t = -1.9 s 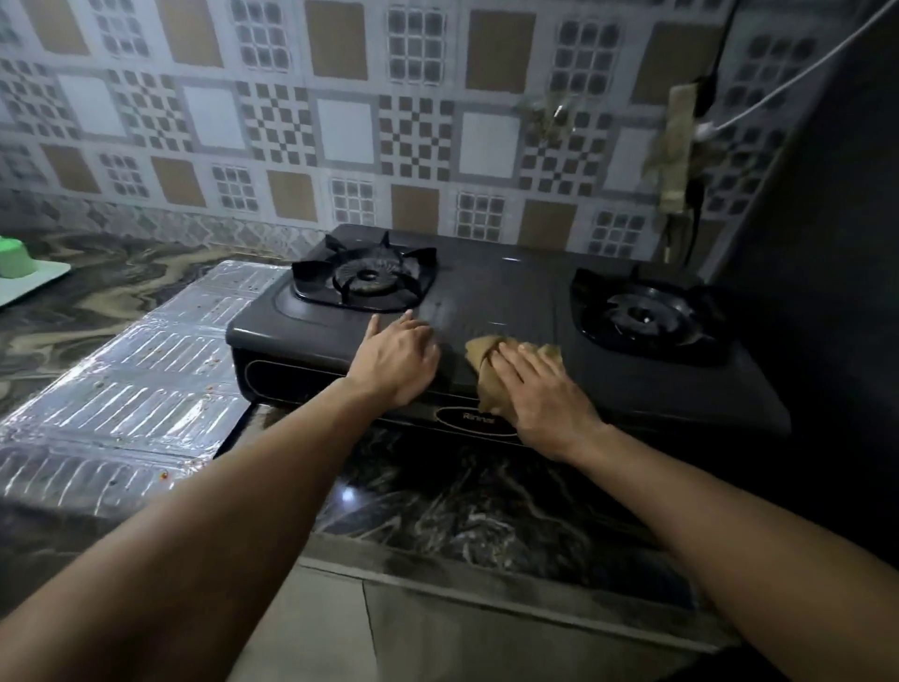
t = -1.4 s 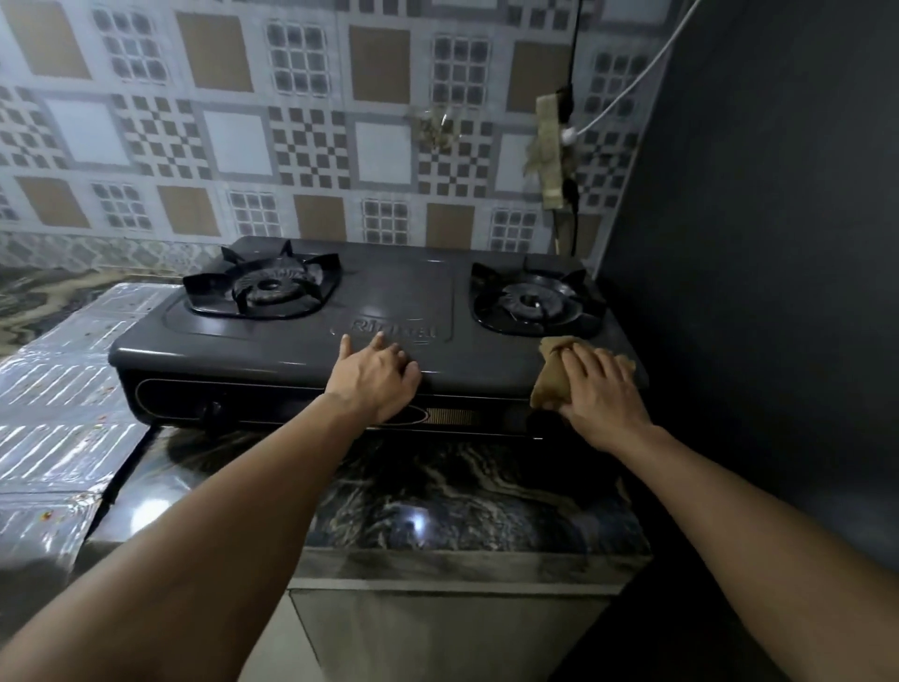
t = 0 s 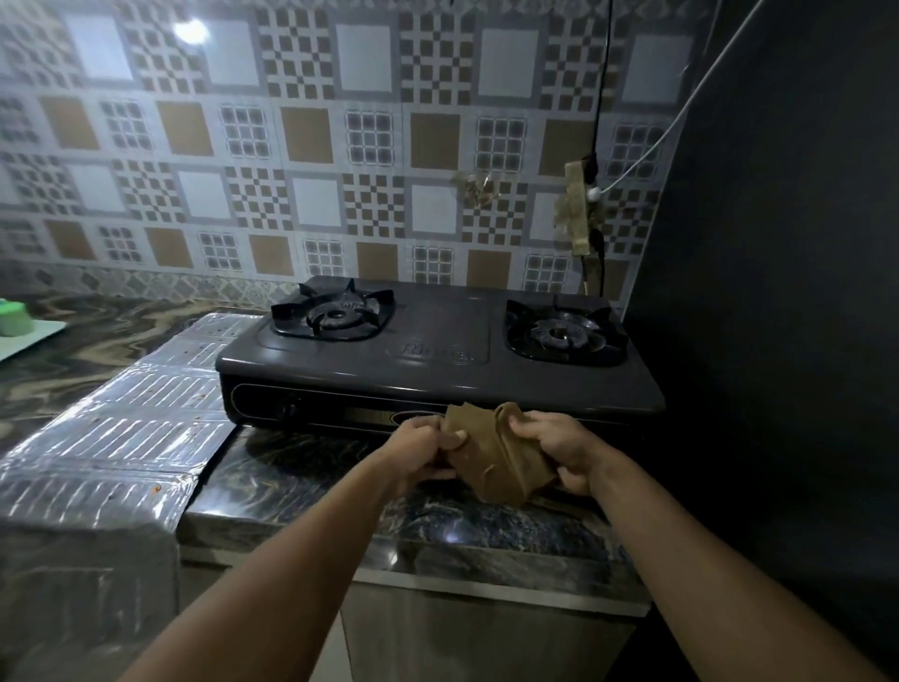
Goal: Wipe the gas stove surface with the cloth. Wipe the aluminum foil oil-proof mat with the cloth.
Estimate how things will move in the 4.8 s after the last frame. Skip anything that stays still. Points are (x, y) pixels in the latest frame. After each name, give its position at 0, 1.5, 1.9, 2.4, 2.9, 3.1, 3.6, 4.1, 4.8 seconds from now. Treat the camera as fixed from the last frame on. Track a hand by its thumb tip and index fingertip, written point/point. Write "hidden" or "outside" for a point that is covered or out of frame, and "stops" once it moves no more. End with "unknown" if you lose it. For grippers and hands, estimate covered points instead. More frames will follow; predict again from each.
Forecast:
brown cloth: (494, 453) (155, 428) (146, 457) (117, 473) (96, 512) (10, 570) outside outside outside
aluminum foil oil-proof mat: (126, 429) (126, 429) (127, 445) (116, 449) stops
left hand: (463, 437)/(465, 436) (30, 663)/(26, 661) (32, 639)/(65, 639) outside outside outside outside outside outside
right hand: (506, 416)/(494, 427) (158, 429)/(147, 427) (155, 449)/(140, 460) (116, 460)/(102, 450) (49, 548)/(33, 541) (11, 555)/(8, 572) (9, 544)/outside outside outside

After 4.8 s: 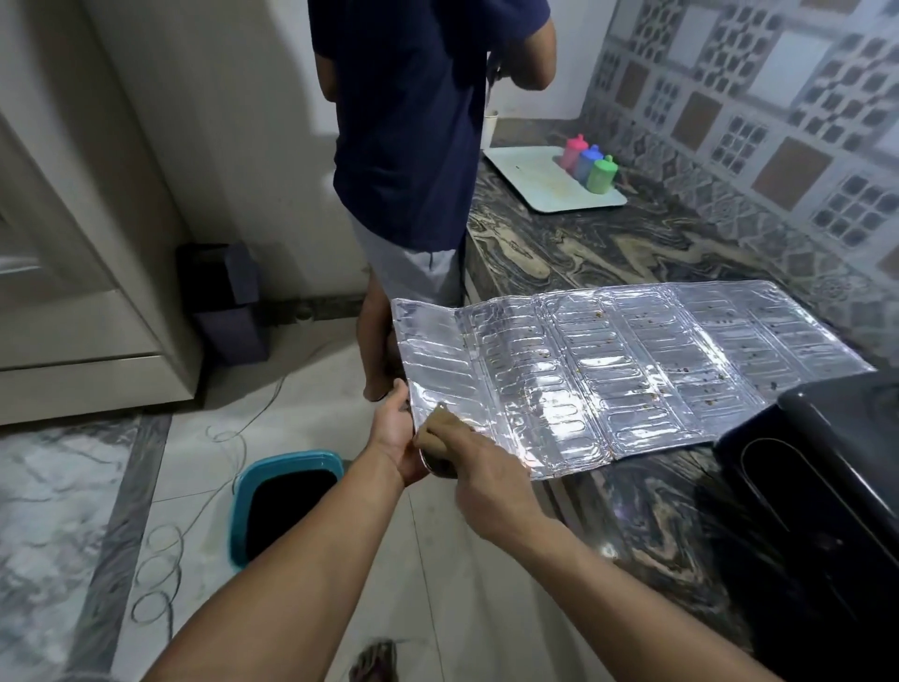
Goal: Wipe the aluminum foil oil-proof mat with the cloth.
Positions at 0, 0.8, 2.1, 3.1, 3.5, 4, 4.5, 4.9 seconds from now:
brown cloth: (440, 436) (566, 357) (439, 346) (460, 353) (557, 299) (499, 311) (448, 315) (511, 303)
aluminum foil oil-proof mat: (611, 377) (611, 357) (561, 335) (584, 348) (590, 343) (580, 334) (574, 330) (569, 329)
left hand: (404, 377)/(458, 390) (431, 358)/(455, 375) (401, 300)/(463, 310) (425, 301)/(465, 317) (401, 297)/(448, 320) (401, 299)/(443, 318) stops
right hand: (464, 466)/(424, 430) (563, 341)/(564, 368) (451, 360)/(441, 342) (458, 364)/(444, 349) (569, 299)/(558, 294) (496, 317)/(490, 305) (469, 321)/(448, 308) (508, 307)/(511, 301)

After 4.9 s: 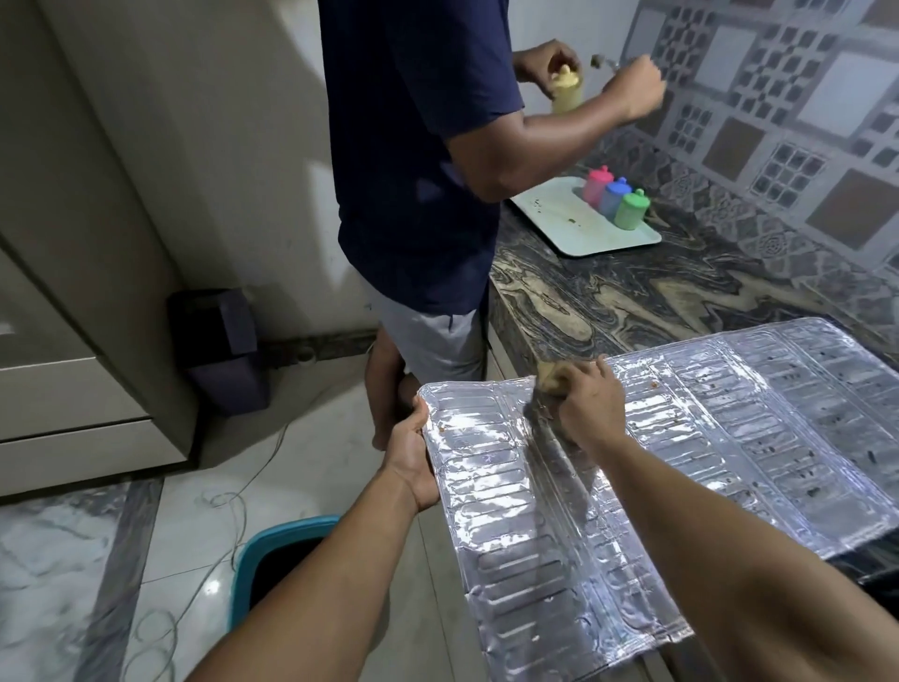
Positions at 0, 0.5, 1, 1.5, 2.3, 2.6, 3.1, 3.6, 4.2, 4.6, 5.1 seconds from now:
brown cloth: (558, 381) (544, 389) (446, 403) (472, 455) (544, 439) (515, 521) (712, 491) (745, 468) (700, 473) (666, 467) (736, 440)
aluminum foil oil-proof mat: (667, 457) (671, 455) (668, 457) (677, 457) (693, 468) (689, 469) (672, 454) (691, 443) (699, 437) (695, 436) (689, 435)
left hand: (428, 397)/(479, 414) (427, 395)/(480, 415) (404, 387)/(477, 403) (402, 372)/(492, 400) (447, 383)/(501, 409) (449, 376)/(506, 401) (477, 388)/(421, 383) (652, 515)/(615, 439) (628, 512)/(596, 431) (623, 470)/(596, 400) (622, 485)/(583, 393)
right hand: (555, 387)/(556, 378) (549, 386)/(543, 378) (482, 431)/(448, 399) (498, 468)/(458, 468) (559, 463)/(532, 426) (529, 590)/(501, 541) (734, 501)/(742, 462) (759, 435)/(768, 444) (704, 388)/(703, 404) (641, 466)/(650, 428) (701, 424)/(722, 405)

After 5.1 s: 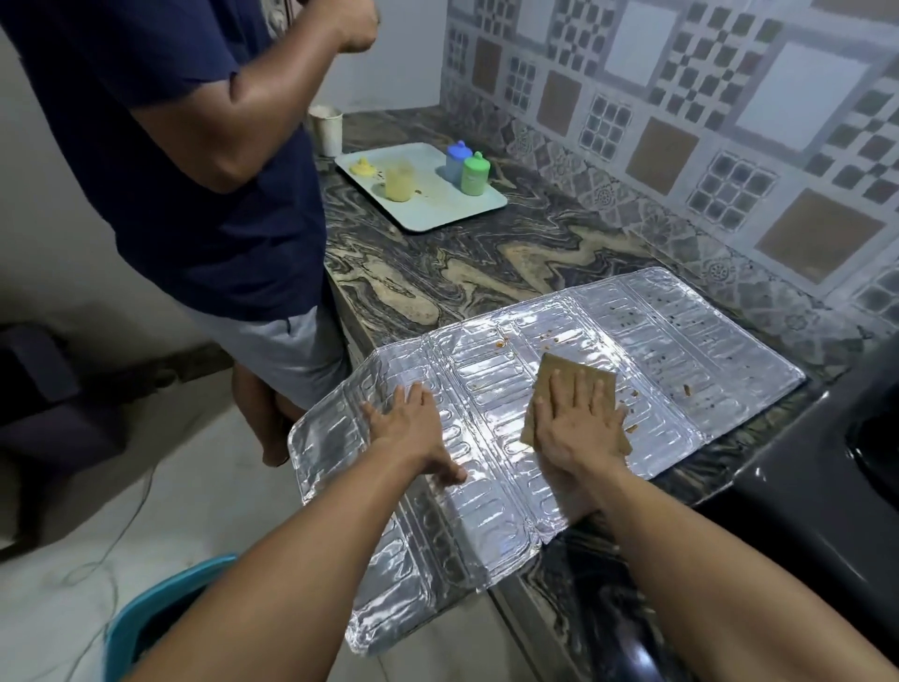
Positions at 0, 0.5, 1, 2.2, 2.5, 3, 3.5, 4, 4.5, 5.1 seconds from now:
brown cloth: (573, 401) (513, 372) (479, 359) (552, 365) (535, 428) (545, 413) (569, 419) (561, 420) (520, 393) (476, 338)
aluminum foil oil-proof mat: (527, 408) (545, 405) (561, 396) (538, 404) (526, 401) (524, 400) (518, 403) (503, 404) (509, 402) (520, 394)
left hand: (468, 475)/(427, 384) (467, 478)/(423, 381) (466, 477)/(423, 383) (466, 471)/(425, 419) (462, 463)/(430, 411) (472, 442)/(456, 361) (463, 442)/(450, 363) (459, 448)/(420, 357) (457, 453)/(417, 356) (458, 450)/(413, 351)
right hand: (540, 393)/(561, 367) (487, 376)/(487, 344) (456, 367)/(446, 337) (557, 340)/(550, 314) (611, 374)/(618, 366) (496, 412)/(515, 378) (519, 417)/(542, 384) (504, 412)/(534, 382) (476, 396)/(486, 359) (440, 341)/(447, 312)

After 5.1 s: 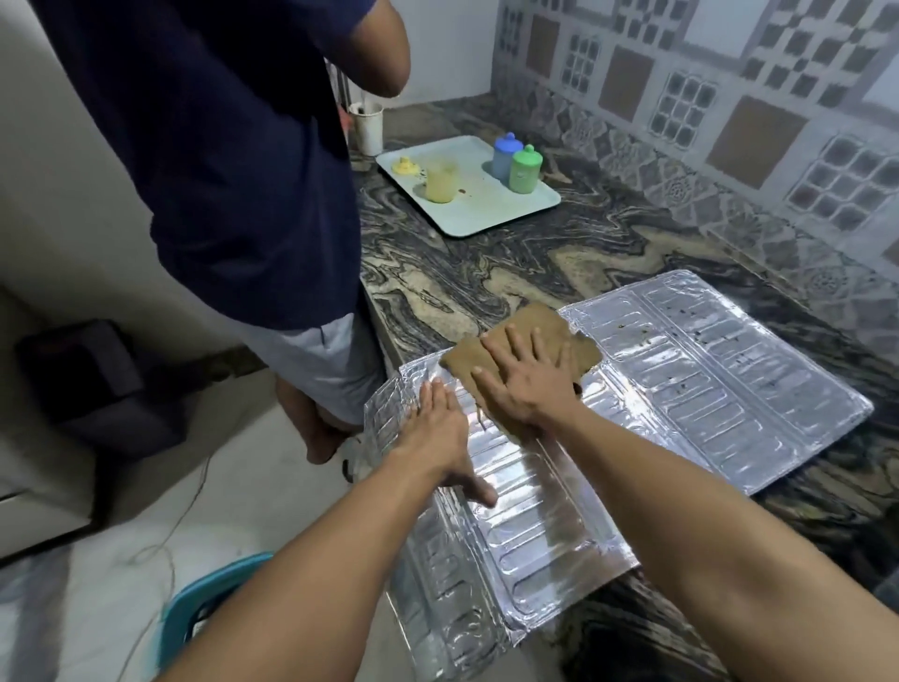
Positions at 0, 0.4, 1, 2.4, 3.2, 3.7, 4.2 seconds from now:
brown cloth: (520, 363) (513, 360) (626, 393) (611, 437) (637, 375) (620, 392) (685, 417)
aluminum foil oil-proof mat: (569, 436) (576, 435) (564, 443) (515, 470) (520, 459) (519, 465) (525, 465)
left hand: (494, 498)/(447, 378) (489, 500)/(446, 378) (488, 497)/(451, 395) (500, 488)/(497, 366) (498, 480)/(493, 357) (501, 476)/(491, 357) (556, 418)/(510, 343)
right hand: (478, 366)/(488, 331) (467, 363)/(482, 327) (571, 366)/(610, 347) (566, 415)/(591, 382) (588, 348)/(624, 331) (560, 384)/(598, 347) (619, 381)/(675, 371)

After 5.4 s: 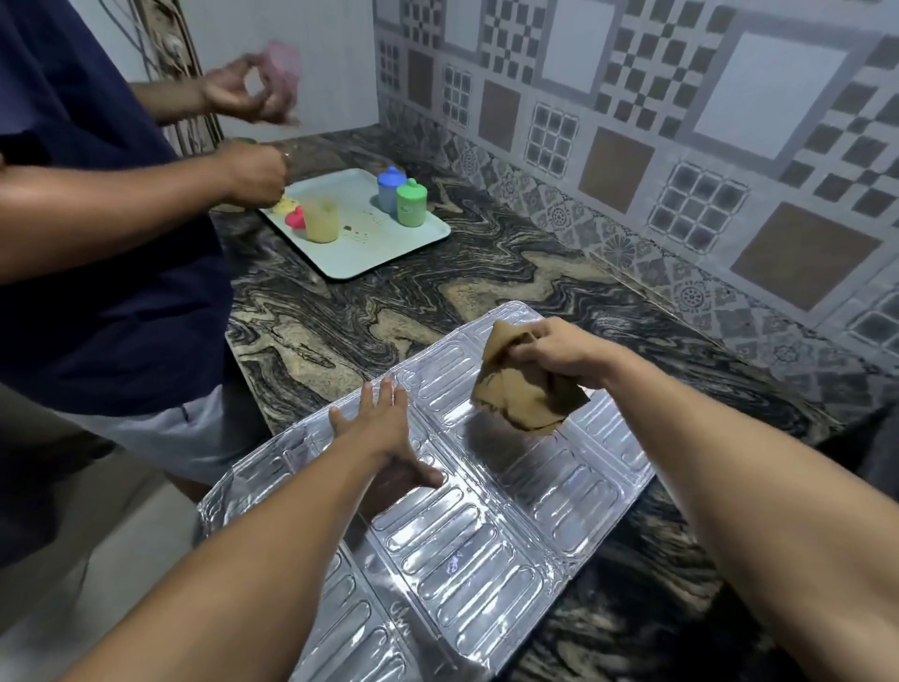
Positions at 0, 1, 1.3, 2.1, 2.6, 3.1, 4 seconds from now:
brown cloth: (523, 380) (441, 362) (468, 351) (588, 384) (524, 460) (504, 540) (571, 652)
aluminum foil oil-proof mat: (428, 513) (432, 511) (431, 515) (425, 512) (417, 525) (409, 535) (399, 522)
left hand: (440, 483)/(397, 381) (441, 483)/(398, 382) (442, 483)/(397, 381) (446, 478)/(395, 379) (446, 484)/(395, 381) (441, 481)/(382, 382) (372, 467)/(298, 387)
right hand: (510, 357)/(513, 361) (437, 371)/(438, 338) (448, 360)/(464, 328) (563, 379)/(600, 362) (494, 464)/(533, 430) (506, 594)/(504, 506) outside/(566, 644)

